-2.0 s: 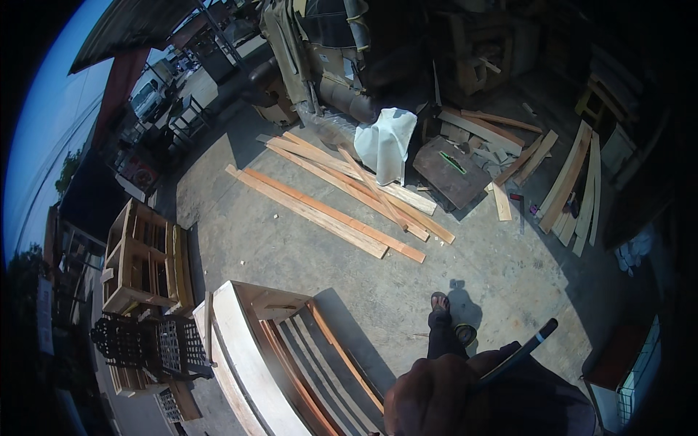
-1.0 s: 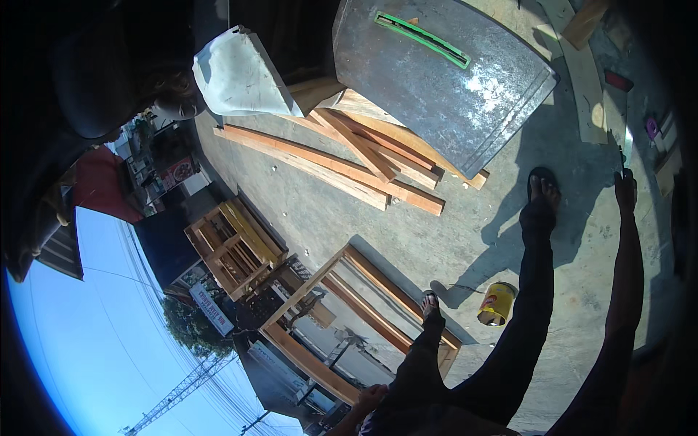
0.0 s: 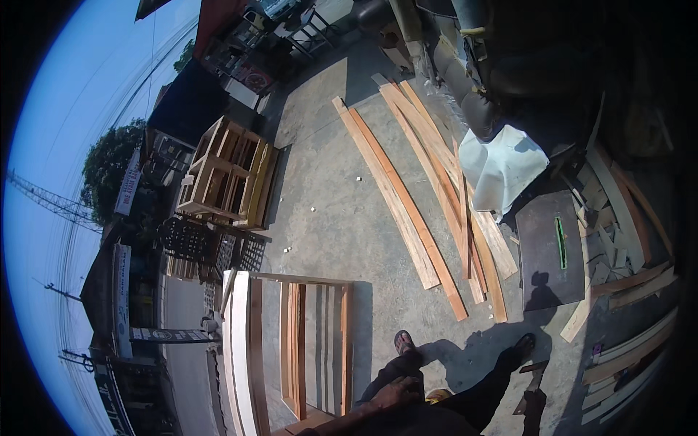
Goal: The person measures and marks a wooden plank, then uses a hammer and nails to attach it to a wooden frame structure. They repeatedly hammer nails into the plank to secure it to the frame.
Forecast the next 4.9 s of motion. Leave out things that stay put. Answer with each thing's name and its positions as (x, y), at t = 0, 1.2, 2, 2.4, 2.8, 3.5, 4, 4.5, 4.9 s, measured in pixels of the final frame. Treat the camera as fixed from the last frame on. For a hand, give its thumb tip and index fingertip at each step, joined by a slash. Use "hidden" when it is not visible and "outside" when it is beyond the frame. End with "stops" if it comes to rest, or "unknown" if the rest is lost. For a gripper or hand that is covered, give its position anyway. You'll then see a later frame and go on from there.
black pencil: hidden (278, 279) (271, 256) (274, 273) (279, 276) (288, 279) (295, 274) (290, 273) (296, 274)
metal try square with red handle: (534, 377) (189, 260) (169, 257) (167, 258) (154, 254) stops
left hand: (415, 396)/(416, 382) (257, 293)/(247, 294) (266, 282)/(252, 283) stops
right hand: (533, 367)/(538, 363) (273, 285)/(284, 284) (267, 261)/(277, 263) (270, 277)/(280, 273) (275, 282)/(285, 282) (285, 286)/(295, 286) (294, 284)/(301, 282) (288, 282)/(297, 281) (295, 283)/(303, 282)

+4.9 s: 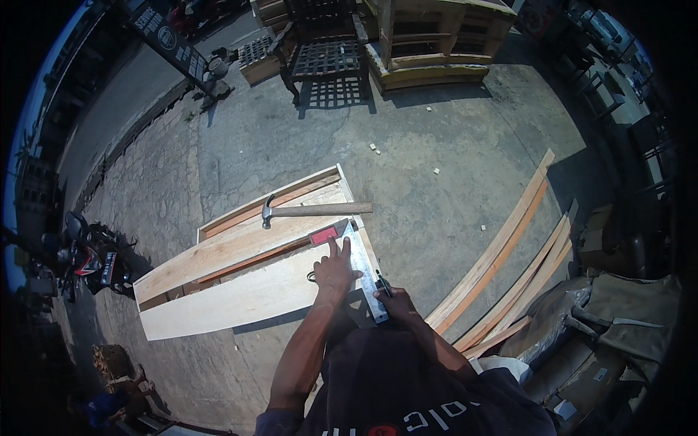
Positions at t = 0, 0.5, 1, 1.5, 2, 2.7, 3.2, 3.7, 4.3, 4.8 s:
black pencil: (384, 283) (406, 253) (379, 239) (380, 242) (404, 274) (410, 281) (382, 291) (389, 305) (403, 274) (372, 244)
right hand: (374, 293)/(378, 294) (395, 252)/(392, 262) (365, 234)/(365, 227) (367, 237)/(367, 231) (392, 275)/(391, 268) (400, 278)/(398, 273) (373, 299)/(379, 290) (379, 308)/(381, 314) (392, 262)/(391, 259) (363, 244)/(365, 238)

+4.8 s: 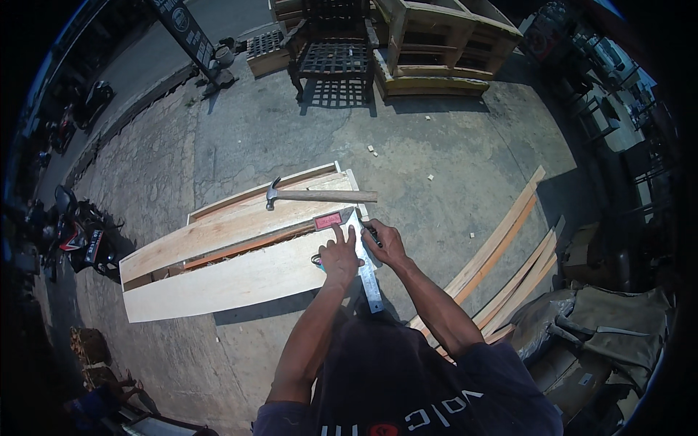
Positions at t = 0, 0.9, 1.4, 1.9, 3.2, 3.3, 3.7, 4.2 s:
black pencil: (373, 234) (395, 292) (375, 279) (393, 262) (387, 278) (396, 291) (378, 237) (370, 276)
right hand: (364, 234)/(366, 228) (384, 290)/(390, 290) (368, 282)/(368, 276) (387, 251)/(388, 257) (376, 269)/(376, 268) (384, 282)/(384, 281) (369, 233)/(367, 228) (361, 280)/(366, 277)

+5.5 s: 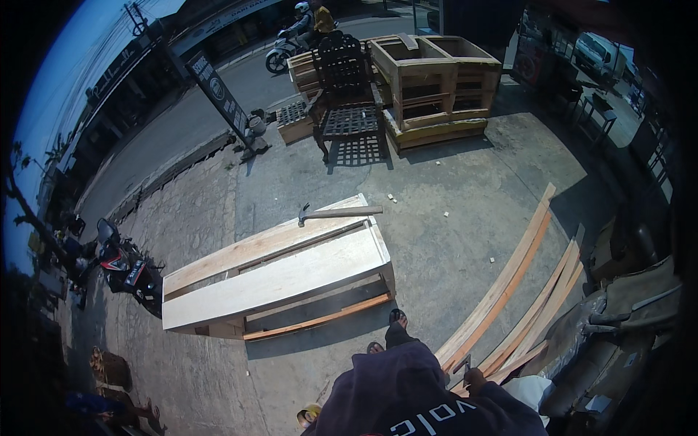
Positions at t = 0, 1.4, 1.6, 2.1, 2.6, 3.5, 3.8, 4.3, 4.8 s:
black pencil: hidden hidden (386, 345) (401, 368) (421, 378) (450, 392) (436, 405) (387, 401) (414, 353)
claw hammer with wooden handle: (338, 213) (329, 215) (330, 217) (361, 290) (282, 361) (308, 321) (391, 293) (391, 271) (407, 203)
blue tape measure: hidden (395, 310) (410, 327) (420, 349) (441, 379) (466, 378) (454, 391) hidden hidden
left hand: (330, 395)/(332, 403) (375, 299)/(386, 305) (387, 330)/(398, 324) (402, 356)/(411, 350) (426, 387)/(429, 381) (449, 384)/(456, 379) (437, 395)/(444, 390) (394, 393)/(402, 392) (418, 354)/(424, 358)
right hand: (460, 376)/(461, 378) (361, 233)/(357, 217) (360, 226)/(358, 214) (393, 265)/(386, 256) (298, 332)/(287, 330) (357, 302)/(347, 295) (423, 281)/(422, 269) (440, 273)/(447, 264) (442, 220)/(446, 221)

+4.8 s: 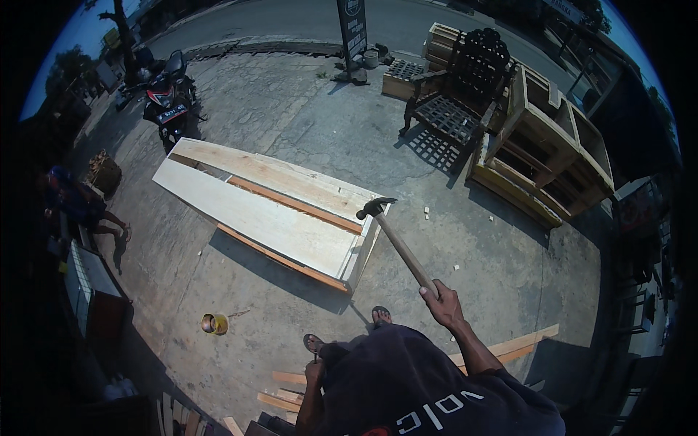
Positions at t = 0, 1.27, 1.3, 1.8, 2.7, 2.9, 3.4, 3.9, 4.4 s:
claw hammer with wooden handle: (401, 249) (357, 326) (351, 324) outside (378, 308) (381, 293) (386, 289) (380, 300) (369, 313)
left hand: (317, 358)/(320, 364) (288, 258)/(288, 247) (288, 259)/(289, 245) (290, 252)/(292, 241) (291, 254)/(297, 238) (288, 257)/(294, 239) (288, 261)/(291, 242) (289, 263)/(289, 244) (297, 266)/(295, 252)
right hand: (420, 290)/(427, 291) (340, 340)/(332, 342) (337, 339)/(330, 341) (486, 427)/(483, 417) (391, 332)/(395, 327) (402, 315)/(403, 311) (415, 304)/(415, 303) (414, 314)/(417, 312) (393, 328)/(397, 323)

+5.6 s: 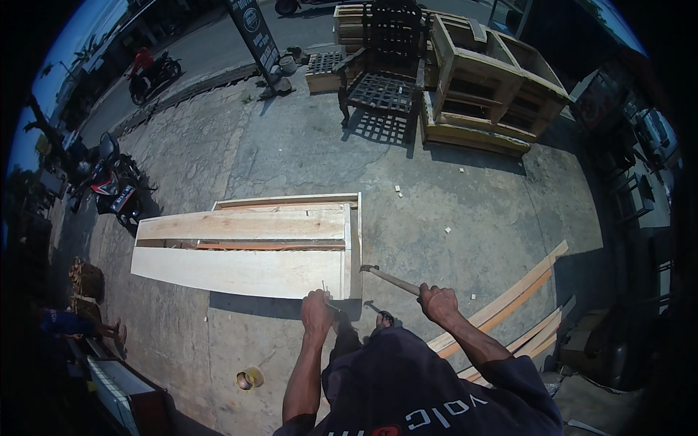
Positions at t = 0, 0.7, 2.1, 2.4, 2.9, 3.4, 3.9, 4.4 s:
black pencil: (334, 307) (336, 295) (332, 299) (334, 297) (337, 294) (332, 300) (342, 303) (349, 303)
claw hammer with wooden handle: (399, 282) (389, 289) (393, 290) (395, 290) (389, 273) (394, 290) (380, 288) (385, 278)
left hand: (330, 296)/(326, 299) (324, 285)/(318, 286) (323, 288)/(318, 288) (323, 286)/(318, 286) (324, 284)/(320, 284) (319, 287)/(314, 290) (322, 288)/(318, 293) (326, 288)/(323, 293)
right hand: (421, 300)/(427, 295) (408, 319)/(416, 308) (415, 310)/(420, 301) (412, 308)/(417, 301) (412, 279)/(418, 277) (413, 303)/(412, 295) (382, 293)/(384, 292) (388, 286)/(394, 287)

